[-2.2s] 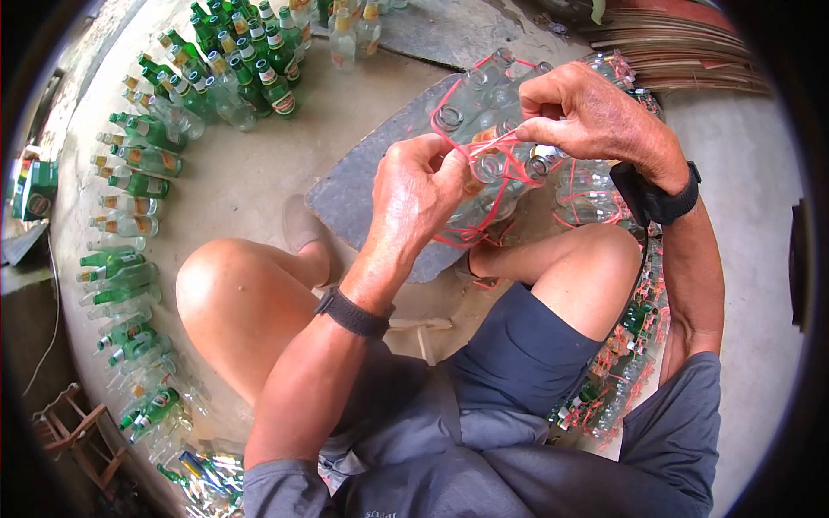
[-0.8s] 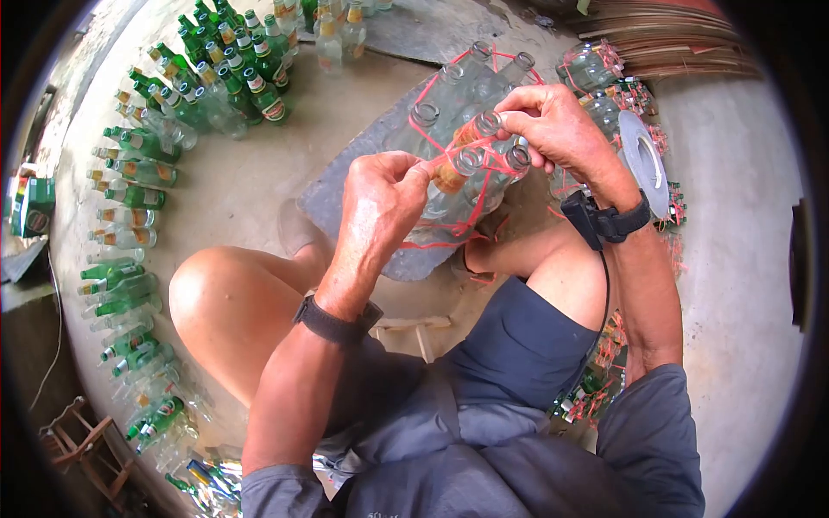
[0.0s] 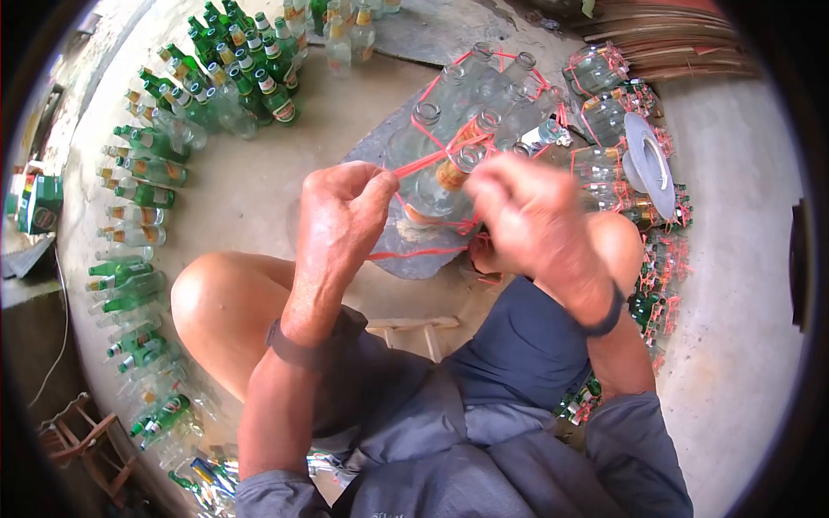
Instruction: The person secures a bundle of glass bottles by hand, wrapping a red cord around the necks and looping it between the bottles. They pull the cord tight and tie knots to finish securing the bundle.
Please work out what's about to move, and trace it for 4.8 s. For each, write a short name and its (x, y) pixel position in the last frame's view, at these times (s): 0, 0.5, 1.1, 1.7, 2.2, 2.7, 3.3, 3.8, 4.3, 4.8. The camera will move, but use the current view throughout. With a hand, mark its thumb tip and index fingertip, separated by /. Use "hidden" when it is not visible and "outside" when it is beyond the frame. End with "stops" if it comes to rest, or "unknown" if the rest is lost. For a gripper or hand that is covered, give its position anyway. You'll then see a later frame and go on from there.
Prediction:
bundle of clear glass bottles: (464, 142) (464, 142) (464, 142) (464, 142) (474, 134) (482, 135) (481, 135) (483, 131) (466, 119) (470, 125)
red plastic cord: (438, 157) (441, 155) (454, 154) (451, 145) (452, 144) (458, 140) (460, 139) (471, 153) (487, 155) (488, 155)
left hand: (387, 180)/(387, 189) (381, 180)/(377, 194) (438, 155)/(435, 162) (431, 151)/(427, 156) (424, 147)/(409, 105) (421, 140)/(415, 106) (421, 135)/(420, 104) (434, 157)/(433, 129) (466, 187)/(458, 162) (464, 184)/(470, 151)
right hand: (479, 182)/(480, 175) (403, 161)/(400, 197) (402, 192)/(408, 196) (511, 146)/(528, 116) (501, 163)/(522, 148) (511, 163)/(528, 149) (497, 172)/(540, 120) (516, 160)/(533, 107) (528, 137)/(499, 93) (528, 143)/(498, 101)

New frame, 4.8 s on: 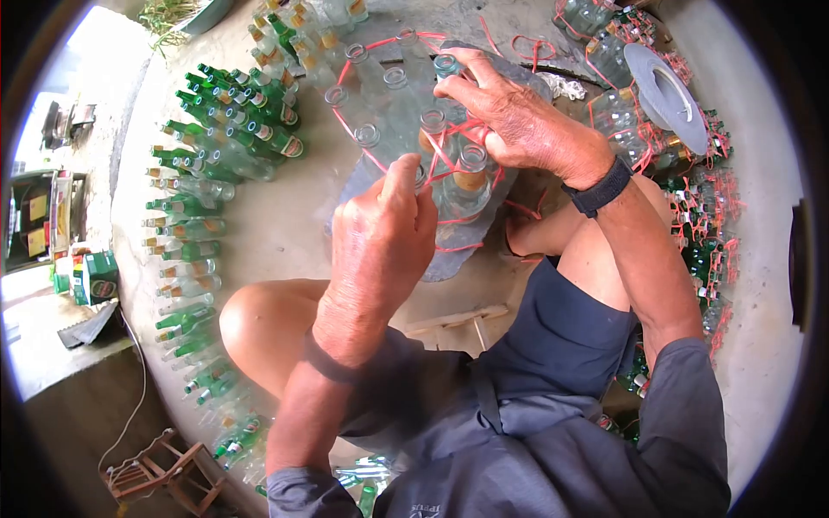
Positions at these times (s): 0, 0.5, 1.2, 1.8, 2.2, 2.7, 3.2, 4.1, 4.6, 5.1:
bundle of clear glass bottles: (414, 129) (414, 124) (412, 131) (411, 132) (411, 134) (405, 137) (405, 140) (390, 144) stops
red plastic cord: (438, 155) (441, 148) (427, 154) (423, 155) (442, 153) (438, 157) (420, 178) (415, 179) (409, 174) (414, 170)
left hand: (423, 193)/(417, 158) (409, 161)/(412, 158) (393, 142)/(389, 140) (373, 160)/(377, 157) (404, 176)/(405, 180) (416, 184)/(418, 187) (400, 193)/(399, 189) (404, 182)/(408, 182) (407, 171)/(413, 201) (412, 171)/(417, 211)
right hand: (497, 120)/(446, 90) (475, 122)/(457, 94) (486, 121)/(458, 98) (482, 122)/(462, 102) (486, 112)/(452, 97) (483, 90)/(436, 85) (480, 98)/(433, 85) (435, 152)/(409, 151) (445, 155)/(413, 179) (436, 158)/(426, 157)

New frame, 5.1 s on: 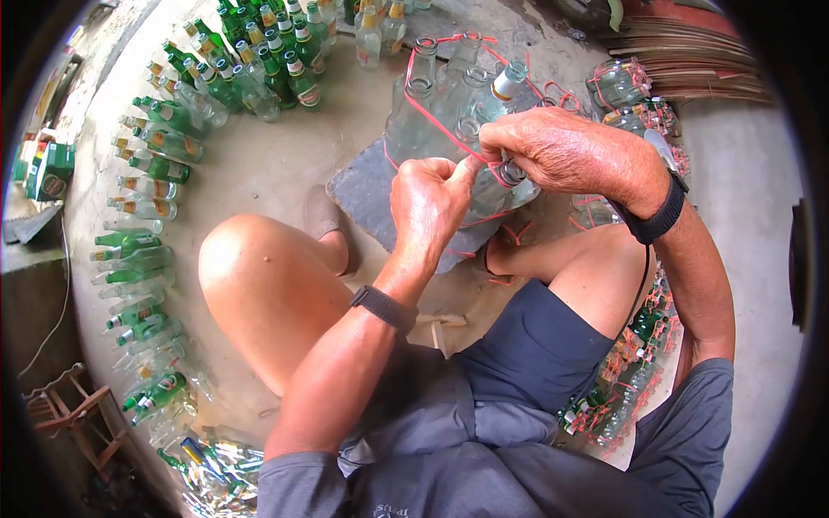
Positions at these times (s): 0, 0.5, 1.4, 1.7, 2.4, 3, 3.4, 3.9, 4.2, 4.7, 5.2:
red plastic cord: (483, 158) (485, 155) (500, 153) (500, 148) (500, 142) (496, 147) stops
left hand: (476, 157)/(461, 196) (476, 159)/(466, 188) (478, 158)/(463, 188) (478, 163)/(477, 167) (479, 161)/(473, 176) (470, 170)/(471, 176) (464, 177)/(465, 181) (467, 174)/(462, 182) (467, 180)/(467, 184) (467, 176)/(463, 183) (471, 175)/(470, 179)
right hand: (514, 156)/(504, 151) (531, 149)/(522, 141) (536, 131)/(545, 125) (536, 112)/(538, 106) (520, 101)/(516, 95) (523, 110)/(512, 109) (529, 117)/(509, 105) (514, 120)/(510, 118) (510, 111)/(510, 116) (516, 104)/(522, 113) (532, 106)/(534, 111)

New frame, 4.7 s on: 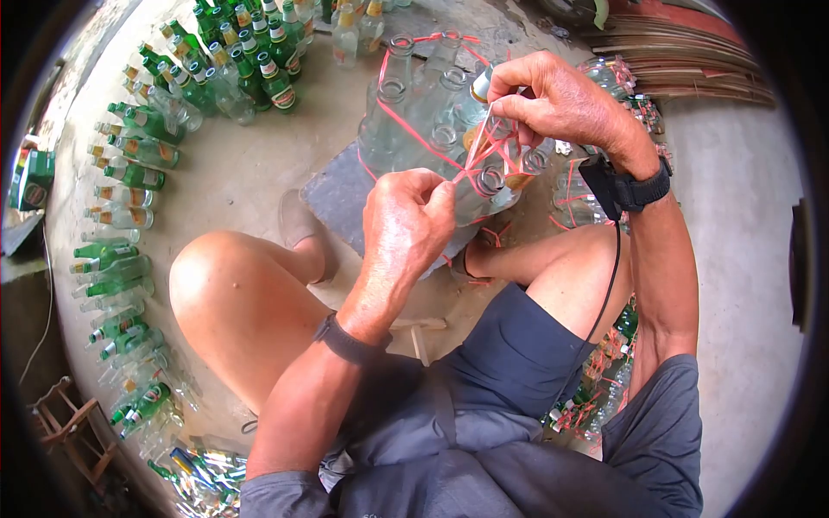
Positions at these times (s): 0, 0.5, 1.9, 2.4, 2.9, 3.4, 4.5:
left hand: (443, 184)/(439, 191) (446, 184)/(446, 188) (443, 183)/(440, 192) (438, 182)/(434, 190) (441, 184)/(437, 192) (433, 176)/(427, 179) (457, 132)/(449, 139)
right hand: (496, 108)/(502, 117) (513, 110)/(515, 115) (524, 126)/(512, 112) (480, 189)/(503, 121) (474, 189)/(489, 134) (476, 186)/(484, 134) (481, 179)/(504, 123)

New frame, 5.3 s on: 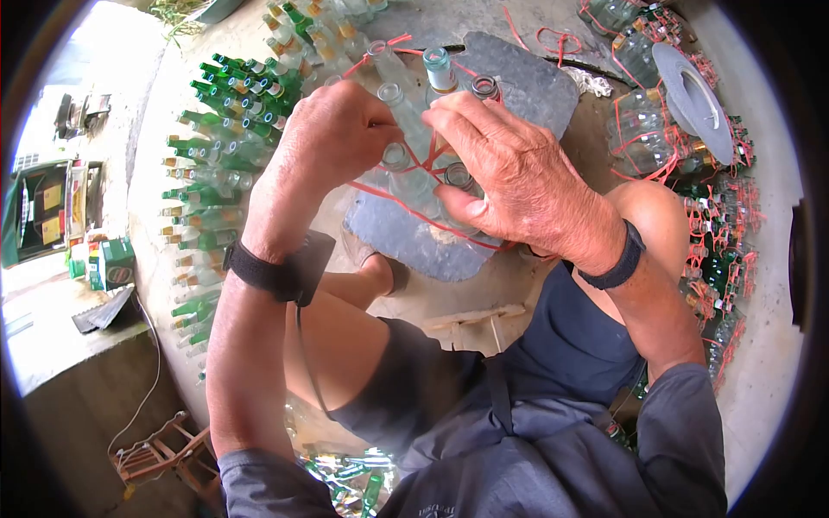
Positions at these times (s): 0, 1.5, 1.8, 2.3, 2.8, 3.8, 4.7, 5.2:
bundle of clear glass bottles: (414, 136) (417, 152) (416, 151) (430, 145) (422, 146) (425, 149) (419, 147) (419, 147)
red plastic cord: (426, 163) (455, 164) (449, 165) (477, 153) (441, 184) (434, 192) (429, 185) (424, 189)
left hand: (391, 134)/(388, 129) (404, 175)/(404, 179) (398, 173)/(397, 176) (439, 181)/(435, 199) (425, 188)/(426, 175) (423, 209)/(422, 202) (426, 190)/(439, 203) (426, 190)/(441, 201)
right hand: (454, 184)/(439, 121) (485, 163)/(458, 114) (480, 186)/(482, 99) (513, 160)/(490, 77) (505, 158)/(478, 76) (506, 163)/(475, 76) (440, 157)/(411, 158) (441, 184)/(423, 186)

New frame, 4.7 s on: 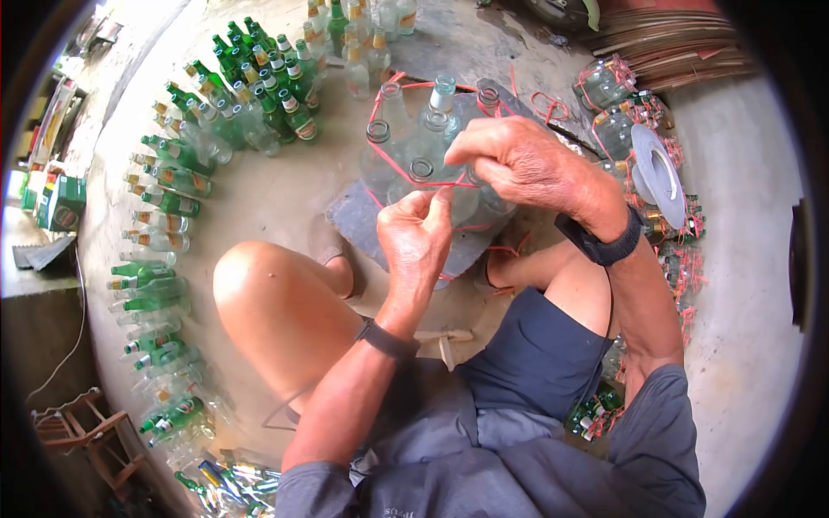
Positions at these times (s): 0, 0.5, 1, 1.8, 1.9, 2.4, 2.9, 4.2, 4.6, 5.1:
red plastic cord: (447, 185) (444, 187) (444, 186) (445, 183) (445, 183) (450, 181) (448, 182) (448, 165) stops
left hand: (445, 188)/(449, 203) (443, 189)/(449, 204) (441, 192)/(448, 204) (443, 191)/(447, 213) (442, 193)/(445, 214) (445, 190)/(442, 221) (451, 190)/(450, 214) (449, 189)/(459, 202) stops
right hand: (483, 158)/(456, 152) (468, 183)/(448, 182) (465, 192)/(444, 194) (469, 170)/(471, 161) (468, 169)/(472, 157) (471, 165)/(478, 151) (447, 170)/(458, 155) (437, 112)/(437, 102) stops

